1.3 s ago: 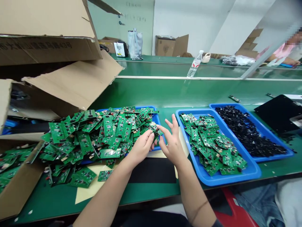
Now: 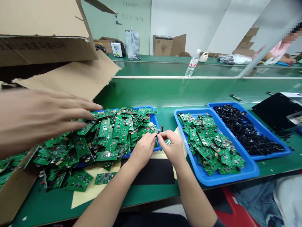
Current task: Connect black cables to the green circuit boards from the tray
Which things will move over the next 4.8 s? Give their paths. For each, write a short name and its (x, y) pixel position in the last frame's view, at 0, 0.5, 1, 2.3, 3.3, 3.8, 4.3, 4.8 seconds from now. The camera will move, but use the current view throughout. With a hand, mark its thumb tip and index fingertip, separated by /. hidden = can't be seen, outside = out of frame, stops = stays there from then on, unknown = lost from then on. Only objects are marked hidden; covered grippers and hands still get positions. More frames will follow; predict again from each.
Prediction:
black ribbon cable: (161, 130) (163, 128) (164, 149) hidden hidden hidden hidden hidden
left hand: (155, 139)/(159, 139) (154, 138)/(159, 128) (154, 139)/(155, 128) (156, 143)/(160, 133) (152, 134)/(156, 139) (150, 131)/(153, 135) (153, 132)/(155, 136) (158, 136)/(158, 141)
right hand: (159, 136)/(157, 141) (159, 139)/(155, 136) (187, 127)/(170, 131) (158, 140)/(161, 147) (156, 137)/(155, 143) (155, 137)/(154, 131) (158, 134)/(156, 135) (162, 133)/(157, 128)

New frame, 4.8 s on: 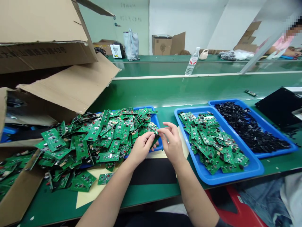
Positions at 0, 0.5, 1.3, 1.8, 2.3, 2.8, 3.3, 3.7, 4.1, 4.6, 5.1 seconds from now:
green circuit board: (153, 131) (155, 135) (157, 137) (159, 137) (157, 139) (156, 139) (157, 139) (156, 140) (153, 138) (154, 138) (152, 133)
black ribbon cable: hidden (160, 128) (163, 132) (164, 130) (165, 133) (158, 132) (161, 142) (163, 150) (162, 142) (160, 133) (158, 128)
left hand: (159, 136)/(159, 141) (156, 137)/(159, 131) (157, 138)/(159, 129) (159, 140)/(160, 130) (157, 136)/(155, 130) (155, 134)/(154, 128) (157, 135)/(157, 129) (157, 134)/(159, 131) (152, 132)/(156, 130) (157, 134)/(161, 139) (156, 137)/(157, 129)
right hand: (162, 133)/(157, 128) (162, 133)/(162, 136) (161, 132)/(164, 140) (163, 129)/(163, 136) (163, 139)/(176, 118) (158, 136)/(156, 135) (159, 135)/(159, 138) (160, 133)/(159, 134) (158, 136)/(157, 132) (163, 134)/(160, 133) (167, 133)/(167, 127)

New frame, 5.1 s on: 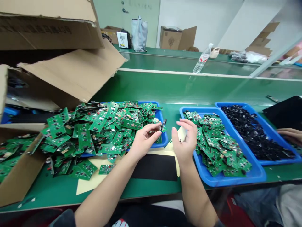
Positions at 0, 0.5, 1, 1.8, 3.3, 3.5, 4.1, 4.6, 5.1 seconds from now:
green circuit board: (158, 129) (157, 132) (158, 131) (159, 132) (160, 134) (157, 136) (157, 138) (162, 146) (156, 139)
black ribbon cable: (164, 124) (171, 127) (174, 135) (167, 147) (172, 146) (170, 146) (161, 134) (173, 113) (166, 114)
left hand: (162, 133)/(163, 125) (162, 136)/(165, 127) (160, 134)/(162, 126) (158, 133)/(162, 127) (162, 140)/(163, 128) (162, 139)/(165, 129) (158, 137)/(164, 133) (165, 139)/(166, 134) (156, 131)/(158, 126)
right hand: (174, 129)/(174, 124) (166, 132)/(164, 134) (175, 128)/(168, 133) (165, 131)/(162, 131) (162, 137)/(164, 139) (161, 137)/(162, 139) (159, 137)/(162, 139) (179, 128)/(181, 113) (158, 136)/(171, 113)

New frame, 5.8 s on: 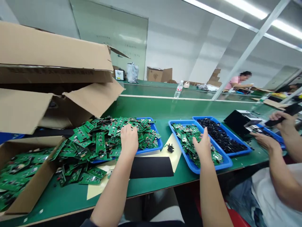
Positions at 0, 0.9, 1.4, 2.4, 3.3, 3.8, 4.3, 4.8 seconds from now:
green circuit board: hidden (146, 128) (149, 132) stops
left hand: (133, 133)/(137, 132) (143, 125)/(147, 128) (152, 133)/(151, 126) (154, 133)/(148, 141) (154, 132)/(147, 139) (151, 134)/(151, 138) stops
right hand: (193, 137)/(205, 127) (155, 129)/(157, 129) (156, 128)/(157, 128) (154, 133)/(153, 134) (154, 131)/(154, 133) (154, 132)/(153, 132) (151, 135)/(150, 138) (151, 135)/(152, 138)

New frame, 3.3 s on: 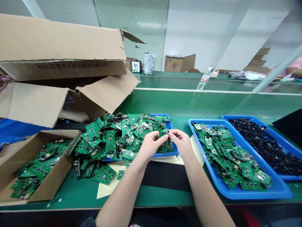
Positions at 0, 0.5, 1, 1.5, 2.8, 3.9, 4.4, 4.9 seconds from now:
green circuit board: (163, 137) (164, 134) (164, 134) (165, 135) (167, 135) (168, 136) (169, 133) (171, 133)
black ribbon cable: (168, 132) (168, 132) hidden hidden hidden (174, 136) (171, 137) (171, 140)
left hand: (170, 136)/(160, 143) (166, 136)/(165, 141) (163, 137)/(166, 141) (165, 135)/(166, 142) (168, 133)/(171, 138) (168, 136)/(171, 127) (166, 135)/(169, 127) (165, 137)/(169, 128)
right hand: (169, 133)/(169, 135) (169, 134)/(168, 134) (165, 138)/(164, 140) (166, 137)/(166, 140) (170, 131)/(169, 135) (180, 129)/(174, 130) (173, 140)/(169, 147) (173, 143)/(171, 153)

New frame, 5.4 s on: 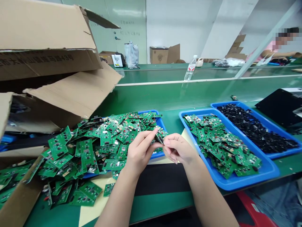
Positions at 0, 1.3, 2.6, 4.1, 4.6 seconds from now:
green circuit board: (160, 136) (154, 142) (157, 146) (154, 144) (157, 143)
black ribbon cable: (161, 141) (155, 133) (158, 137) (161, 136) (163, 133)
left hand: (160, 143)/(161, 129) (152, 133)/(159, 127) (160, 141)/(160, 134) (155, 138)/(155, 128) (157, 140)/(159, 130)
right hand: (163, 143)/(168, 154) (164, 136)/(160, 136) (162, 141)/(161, 145) (165, 136)/(163, 139) (167, 132)/(164, 134)

